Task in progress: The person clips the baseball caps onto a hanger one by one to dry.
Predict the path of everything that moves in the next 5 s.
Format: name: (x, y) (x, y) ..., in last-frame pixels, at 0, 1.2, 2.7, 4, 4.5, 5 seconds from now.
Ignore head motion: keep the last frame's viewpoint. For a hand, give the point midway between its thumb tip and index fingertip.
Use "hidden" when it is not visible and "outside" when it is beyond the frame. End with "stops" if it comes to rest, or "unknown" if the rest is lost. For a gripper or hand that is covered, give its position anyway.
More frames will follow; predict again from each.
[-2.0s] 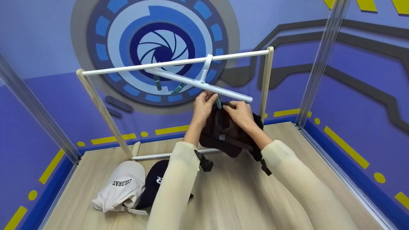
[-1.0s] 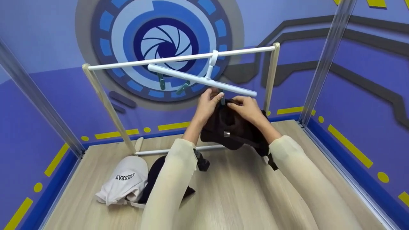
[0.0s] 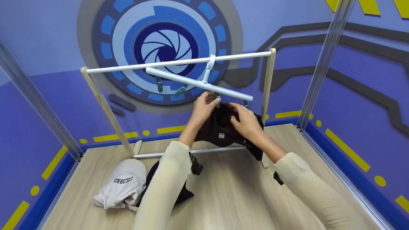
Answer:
brown baseball cap: (222, 126) (215, 118) stops
navy cap with white R: (153, 176) (153, 176) (153, 176) (153, 176) (153, 176) (168, 182)
left hand: (220, 99) (207, 120) (187, 172) (179, 183) (174, 187) (168, 192)
right hand: (233, 112) (224, 134) (210, 169) (200, 186) (197, 188) (185, 191)

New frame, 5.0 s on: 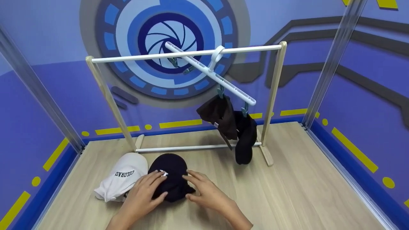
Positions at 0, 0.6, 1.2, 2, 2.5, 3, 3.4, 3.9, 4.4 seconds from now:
left hand: (170, 187) (166, 193) (159, 190) (161, 187) (163, 186) (164, 185) (166, 182) (170, 182) (172, 184)
right hand: (187, 187) (179, 190) (181, 194) (179, 195) (180, 195) (182, 195) (180, 192) (179, 189) (181, 188)

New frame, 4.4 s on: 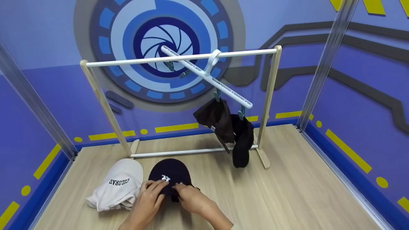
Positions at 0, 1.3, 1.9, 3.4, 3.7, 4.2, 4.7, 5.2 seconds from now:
navy cap with white R: (170, 177) (174, 176) (175, 177) (179, 159) (181, 154) (183, 149) (185, 144) (184, 140)
left hand: (169, 189) (170, 180) (172, 173) (175, 143) (178, 138) (181, 131) (182, 126) (182, 121)
right hand: (178, 194) (183, 174) (184, 167) (186, 150) (188, 145) (189, 139) (190, 134) (191, 130)

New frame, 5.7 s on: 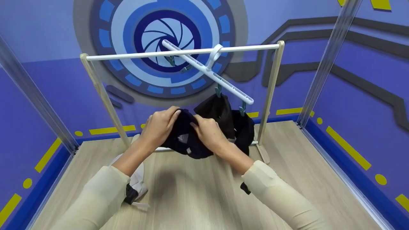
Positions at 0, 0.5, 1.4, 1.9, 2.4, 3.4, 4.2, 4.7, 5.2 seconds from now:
navy cap with white R: (186, 134) (189, 136) (192, 130) (191, 123) (190, 115) (191, 116) (197, 123) (200, 123) (205, 125)
left hand: (183, 114) (186, 117) (189, 110) (189, 104) (187, 92) (188, 70) (198, 72) (200, 81) (202, 87)
right hand: (194, 124) (198, 128) (200, 121) (203, 114) (196, 101) (196, 102) (205, 113) (208, 112) (214, 111)

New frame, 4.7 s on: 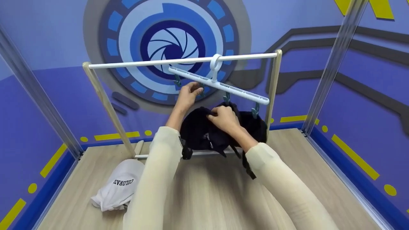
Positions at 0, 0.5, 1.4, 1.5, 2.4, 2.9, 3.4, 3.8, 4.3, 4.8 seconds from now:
navy cap with white R: (203, 130) (209, 133) (209, 135) (209, 135) (206, 128) (205, 126) (200, 122) (199, 124) (209, 126) (209, 126)
left hand: (204, 88) (206, 95) (201, 94) (201, 94) (201, 93) (203, 94) (197, 98) (190, 104) (181, 123) (177, 155)
right hand: (211, 119) (218, 119) (218, 120) (217, 120) (211, 112) (212, 111) (215, 123) (220, 138) (218, 157) (215, 168)

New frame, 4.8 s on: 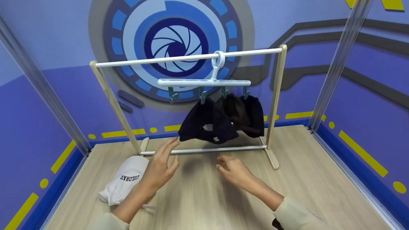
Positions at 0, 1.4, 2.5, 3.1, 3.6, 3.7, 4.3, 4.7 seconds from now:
white Colorado cap: (125, 181) (125, 181) (125, 181) (125, 181) (128, 178) (128, 178) (129, 172) (128, 171)
left hand: (181, 151) (191, 189) (157, 189) (134, 197) (123, 201) (122, 200) stops
right hand: (218, 165) (199, 182) (170, 187) (155, 195) (147, 197) (147, 198) (145, 196) (138, 197)

